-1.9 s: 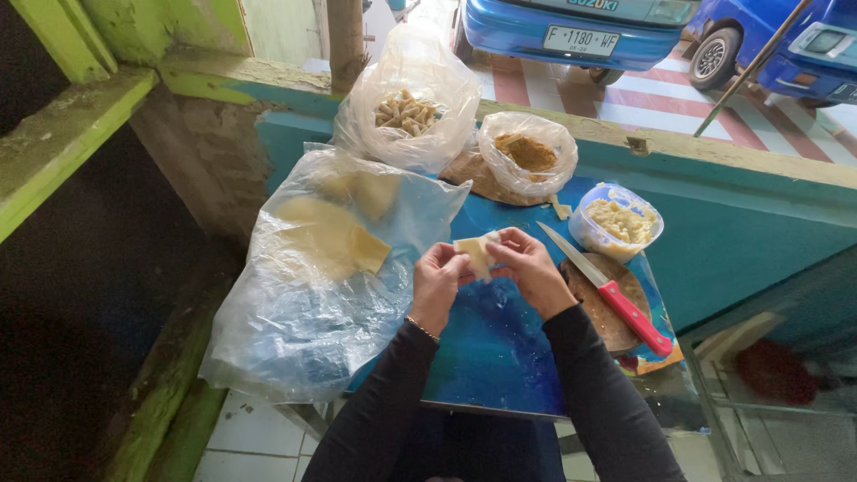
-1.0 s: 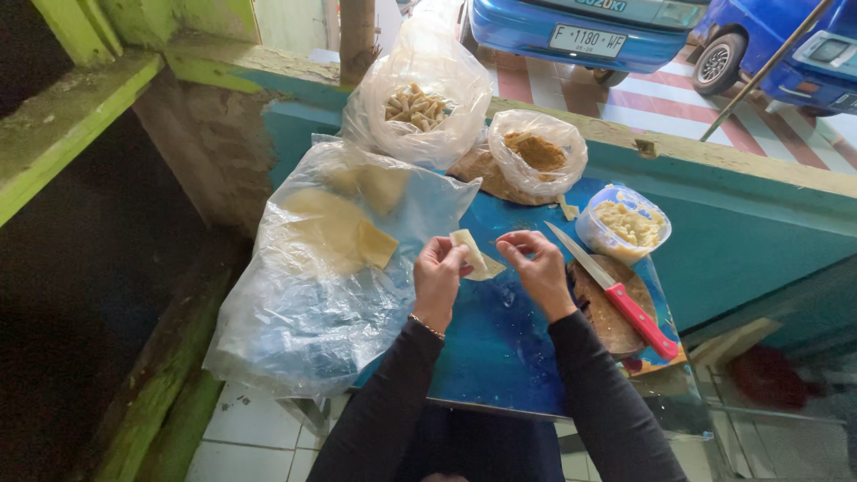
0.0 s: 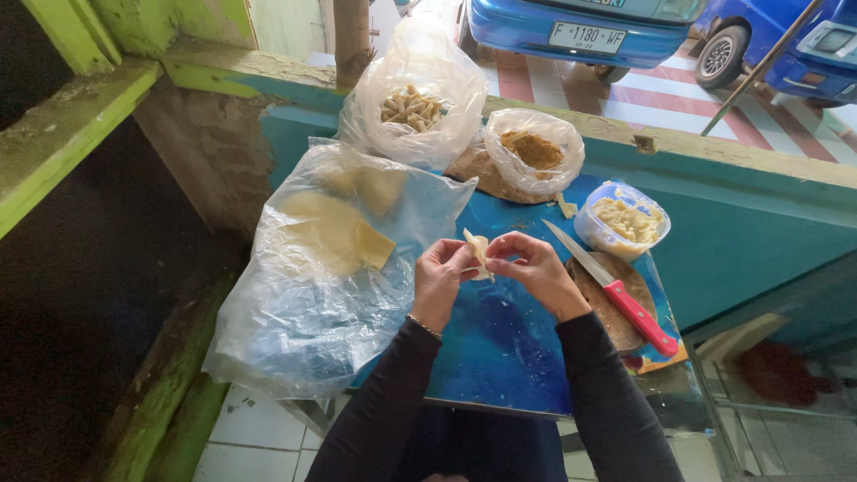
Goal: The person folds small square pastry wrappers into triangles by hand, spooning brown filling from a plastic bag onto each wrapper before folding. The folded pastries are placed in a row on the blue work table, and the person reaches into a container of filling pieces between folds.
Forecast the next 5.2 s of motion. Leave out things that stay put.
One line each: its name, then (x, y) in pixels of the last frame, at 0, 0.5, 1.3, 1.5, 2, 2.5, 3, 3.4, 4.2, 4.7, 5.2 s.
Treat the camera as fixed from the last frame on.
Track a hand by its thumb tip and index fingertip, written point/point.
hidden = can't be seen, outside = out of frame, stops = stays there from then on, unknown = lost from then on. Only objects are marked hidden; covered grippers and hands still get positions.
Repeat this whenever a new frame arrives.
square pastry wrapper: (478, 254) (487, 259) (488, 263) (489, 262) (489, 255) (485, 258) (483, 257) (483, 257) (486, 261) (483, 254) (463, 234)
left hand: (468, 243)/(471, 247) (482, 251)/(481, 252) (486, 254)/(483, 255) (485, 249)/(487, 255) (475, 252)/(480, 251) (473, 244)/(482, 248) (471, 241)/(481, 245) (478, 246)/(485, 246) (476, 243)/(480, 250) (469, 241)/(476, 240) (430, 234)/(438, 232)
right hand: (489, 264)/(489, 253) (500, 250)/(492, 248) (500, 254)/(496, 249) (501, 253)/(495, 249) (507, 243)/(493, 245) (502, 244)/(490, 239) (490, 253)/(493, 242) (492, 252)/(491, 243) (501, 246)/(494, 243) (502, 243)/(501, 240) (538, 230)/(536, 227)

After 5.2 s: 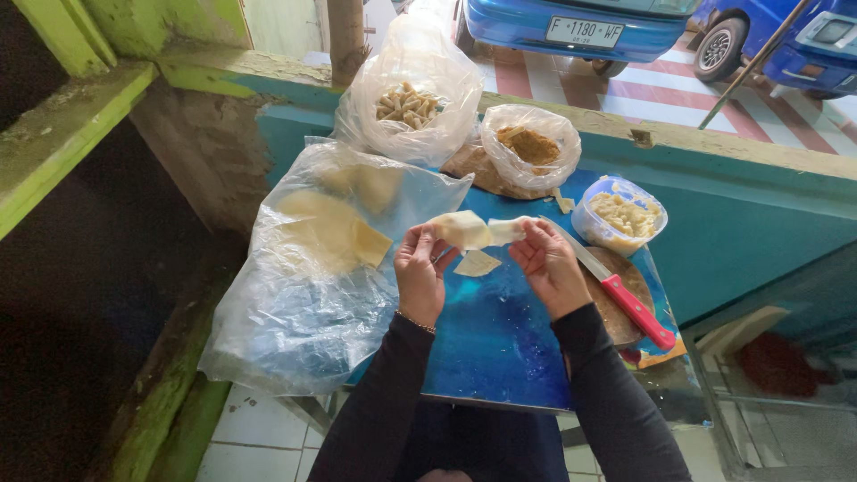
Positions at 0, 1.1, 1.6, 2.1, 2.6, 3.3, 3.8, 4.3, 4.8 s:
square pastry wrapper: (459, 230) (441, 230) (478, 249) (491, 255) (492, 261) (483, 241) (452, 236) (452, 235) (497, 271)
square pastry wrapper: (506, 232) (467, 284) (478, 282) stops
square pastry wrapper: hidden hidden hidden hidden hidden (513, 247) (493, 281) (480, 301) (484, 303)
left hand: (426, 230)/(434, 228) (416, 225)/(426, 227) (472, 242)/(483, 245) (481, 251)/(489, 246) (483, 256)/(482, 254) (449, 236)/(451, 231) (435, 232)/(434, 226) (436, 233)/(434, 226) (479, 260)/(482, 256)
right hand: (534, 225)/(533, 222) (471, 285)/(478, 280) (478, 267)/(492, 247) (501, 255)/(494, 251) (504, 259)/(496, 256) (538, 245)/(537, 242) (507, 287)/(510, 282) (481, 319)/(476, 304) (535, 279)/(500, 278)

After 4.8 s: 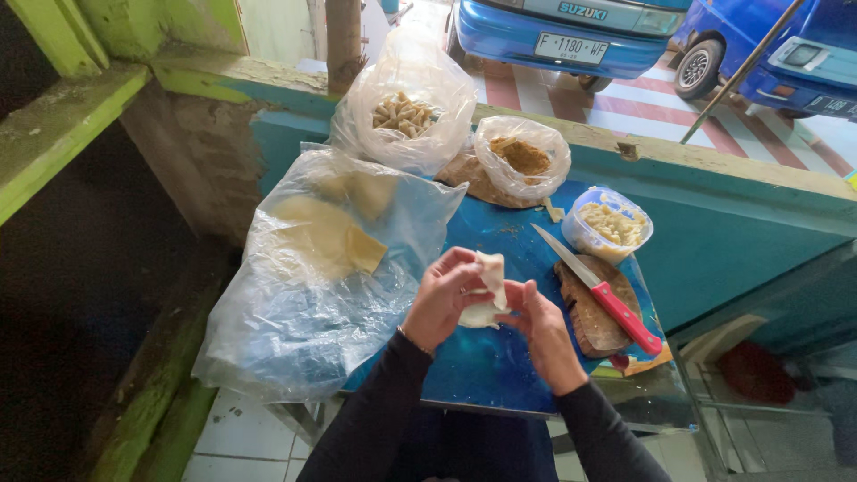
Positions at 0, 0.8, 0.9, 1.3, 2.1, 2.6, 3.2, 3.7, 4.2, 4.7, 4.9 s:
square pastry wrapper: (491, 277) (497, 360) (496, 360) (497, 357) (491, 342) (491, 341) (516, 357) (490, 330) (496, 333) stops
left hand: (474, 267)/(478, 263) (484, 350)/(482, 341) (484, 342)/(483, 334) (481, 346)/(485, 335) (473, 342)/(465, 334) (475, 345)/(465, 334) (498, 356)/(490, 358) (477, 333)/(469, 331) (477, 333)/(476, 331) (473, 338)/(478, 324) (473, 337)/(478, 322)
right hand: (529, 286)/(494, 285) (494, 324)/(497, 317) (492, 321)/(492, 313) (507, 344)/(508, 337) (500, 315)/(499, 306) (491, 321)/(490, 310) (530, 341)/(533, 334) (487, 307)/(490, 301) (560, 254)/(564, 234) (619, 254)/(620, 244) (626, 249)/(623, 236)

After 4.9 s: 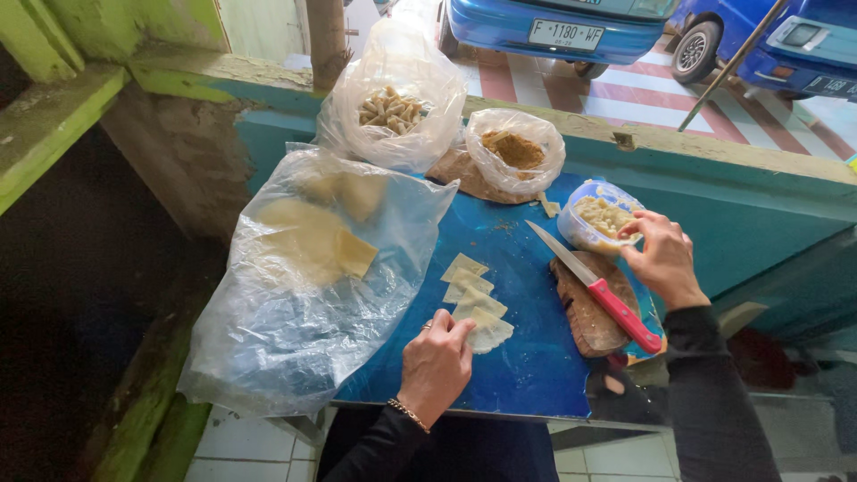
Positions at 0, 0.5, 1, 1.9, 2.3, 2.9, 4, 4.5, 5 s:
left hand: (467, 342)/(472, 326) (473, 344)/(474, 322) (473, 345)/(474, 329) (474, 341)/(474, 314) (466, 312)/(460, 277) (459, 314)/(460, 286) (460, 310)/(463, 284) stops
right hand: (623, 245)/(621, 232) (508, 329)/(470, 304) (522, 308)/(492, 283) (517, 277)/(486, 258) (497, 287)/(460, 270) (498, 279)/(459, 256) (501, 128)/(503, 116) (525, 126)/(519, 128) (547, 114)/(536, 115)

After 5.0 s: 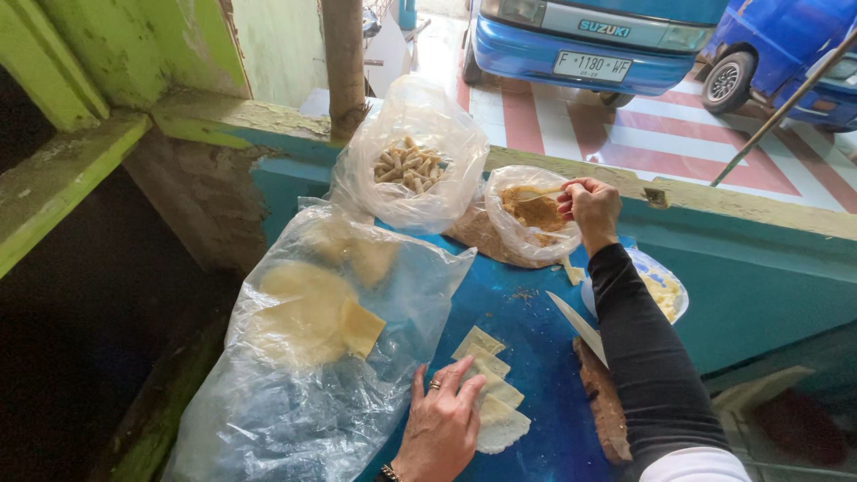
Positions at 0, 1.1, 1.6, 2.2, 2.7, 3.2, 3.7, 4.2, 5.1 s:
small plastic spoon: (542, 195) (541, 232) (533, 209) (550, 207) (553, 214) (571, 258) (517, 420) (527, 425) (553, 366)
left hand: (474, 407)/(480, 378) (475, 413)/(482, 388) (472, 413)/(481, 392) (469, 409)/(480, 392) (469, 416)/(481, 392) (472, 407)/(481, 385) (491, 418)/(489, 396) (511, 429)/(501, 390) (509, 451)/(503, 437)
right hand: (573, 181)/(561, 180) (553, 236)/(555, 230) (546, 209)/(543, 209) (559, 204)/(551, 206) (585, 213)/(574, 209) (618, 267)/(603, 259) (562, 422)/(543, 415) (564, 424)/(543, 415) (605, 371)/(583, 360)

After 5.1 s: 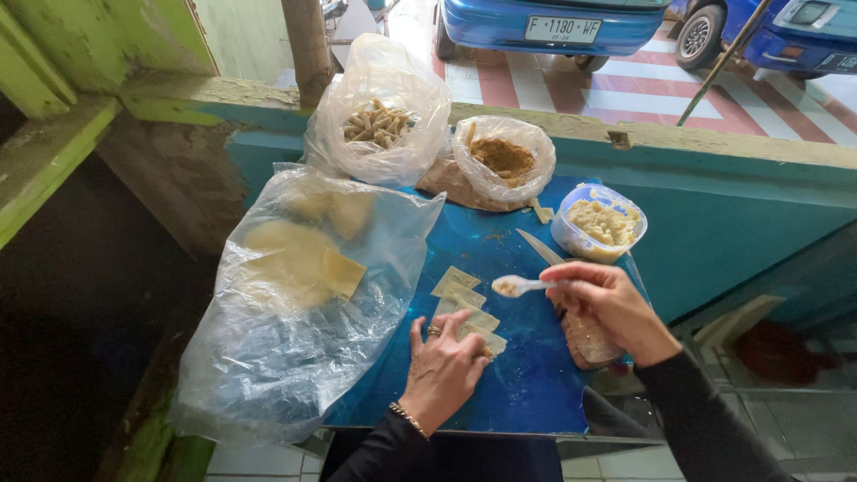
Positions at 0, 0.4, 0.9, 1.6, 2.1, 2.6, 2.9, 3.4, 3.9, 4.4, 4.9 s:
square pastry wrapper: (491, 347) (491, 347) (491, 347) (479, 347) (480, 351) (477, 351) (480, 350) (475, 339) (475, 338) (473, 334) (471, 332)
small plastic spoon: (521, 285) (526, 159) hidden hidden hidden hidden hidden hidden hidden hidden hidden
left hand: (486, 362)/(480, 351) (487, 347)/(478, 341) (462, 367)/(465, 353) (463, 359)/(457, 357) (474, 371)/(472, 361) (471, 365)/(467, 360) (473, 354)/(469, 352) (468, 343)/(465, 340) (468, 337)/(464, 338) (469, 335)/(464, 335) (462, 326)/(461, 326)
right hand: (566, 283)/(547, 276) (565, 166)/(551, 159) (513, 230)/(505, 219) (492, 339)/(496, 332) (492, 353)/(488, 340) (484, 365)/(479, 351) (490, 369)/(478, 351) (475, 346)/(478, 335) (484, 349)/(482, 338) (472, 336)/(473, 326) (475, 340)/(476, 330)

